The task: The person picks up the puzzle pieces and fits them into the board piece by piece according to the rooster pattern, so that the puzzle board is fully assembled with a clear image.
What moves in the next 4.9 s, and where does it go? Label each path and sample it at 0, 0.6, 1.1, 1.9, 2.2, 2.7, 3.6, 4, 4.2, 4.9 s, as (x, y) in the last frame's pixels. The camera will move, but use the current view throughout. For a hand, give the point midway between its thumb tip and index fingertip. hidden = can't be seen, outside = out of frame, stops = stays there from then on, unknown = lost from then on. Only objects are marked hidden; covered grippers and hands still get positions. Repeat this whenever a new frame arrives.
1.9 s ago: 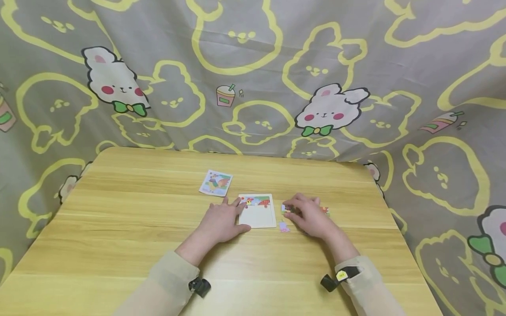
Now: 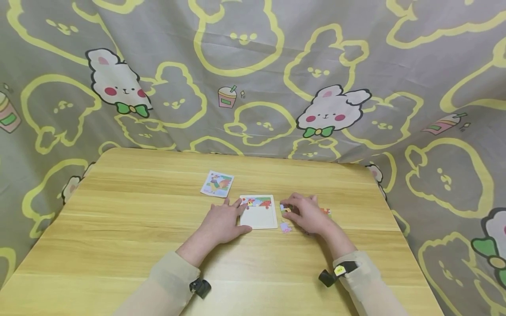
blue, purple and yellow puzzle piece: (285, 208) (271, 209) (257, 210) (249, 211) stops
right hand: (282, 210) (268, 210) (253, 212) (245, 214) (248, 213) (246, 214) (249, 213) (259, 208) (267, 207) (297, 210)

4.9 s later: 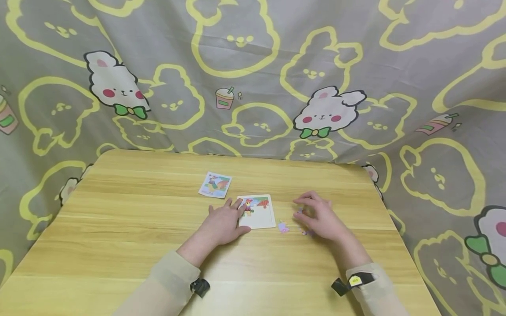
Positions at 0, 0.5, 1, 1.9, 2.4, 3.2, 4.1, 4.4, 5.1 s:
green, blue and orange puzzle piece: (301, 212) (301, 212) (301, 212) (300, 211) (297, 212) (292, 208) (272, 210) (265, 211) (255, 211)
right hand: (295, 210) (302, 213) (302, 214) (300, 213) (297, 212) (290, 209) (274, 210) (266, 210) (257, 211)

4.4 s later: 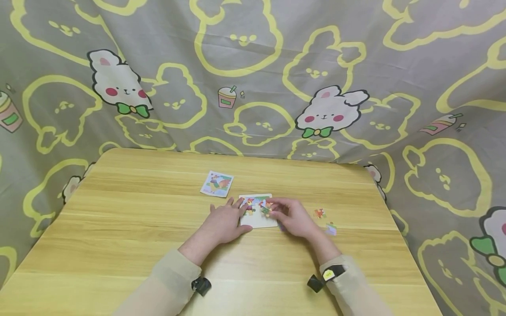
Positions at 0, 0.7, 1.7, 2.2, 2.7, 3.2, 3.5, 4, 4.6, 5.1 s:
green, blue and orange puzzle piece: (266, 211) (257, 211) stops
right hand: (268, 210) (259, 211) (255, 210) (261, 205) (262, 201) (263, 202) (264, 202) (286, 206) (315, 213) (323, 214)

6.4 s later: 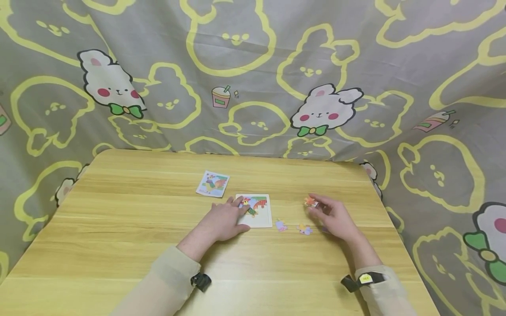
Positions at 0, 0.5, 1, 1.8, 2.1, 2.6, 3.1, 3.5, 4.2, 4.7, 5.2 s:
red-orange puzzle piece: (311, 202) (303, 201) (297, 202) (283, 204) (276, 206) (265, 208) stops
right hand: (311, 204) (303, 203) (297, 204) (282, 207) (275, 209) (264, 211) stops

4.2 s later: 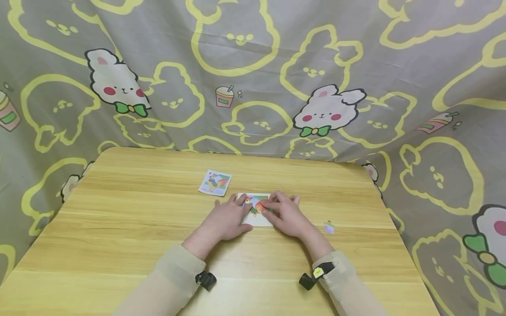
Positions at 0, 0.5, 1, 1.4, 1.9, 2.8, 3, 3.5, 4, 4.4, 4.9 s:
right hand: (263, 209) (264, 208) (265, 210) (265, 211) (265, 212) (265, 211) (267, 209) (280, 219) (282, 229) stops

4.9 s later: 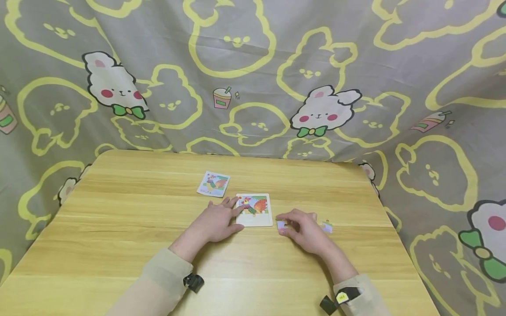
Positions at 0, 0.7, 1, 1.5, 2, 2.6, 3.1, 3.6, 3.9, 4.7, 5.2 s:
lilac corner puzzle piece: (281, 225) (282, 225) (279, 220) (265, 216) (252, 217) (246, 217) stops
right hand: (279, 227) (279, 226) (277, 222) (264, 217) (249, 217) (243, 220) stops

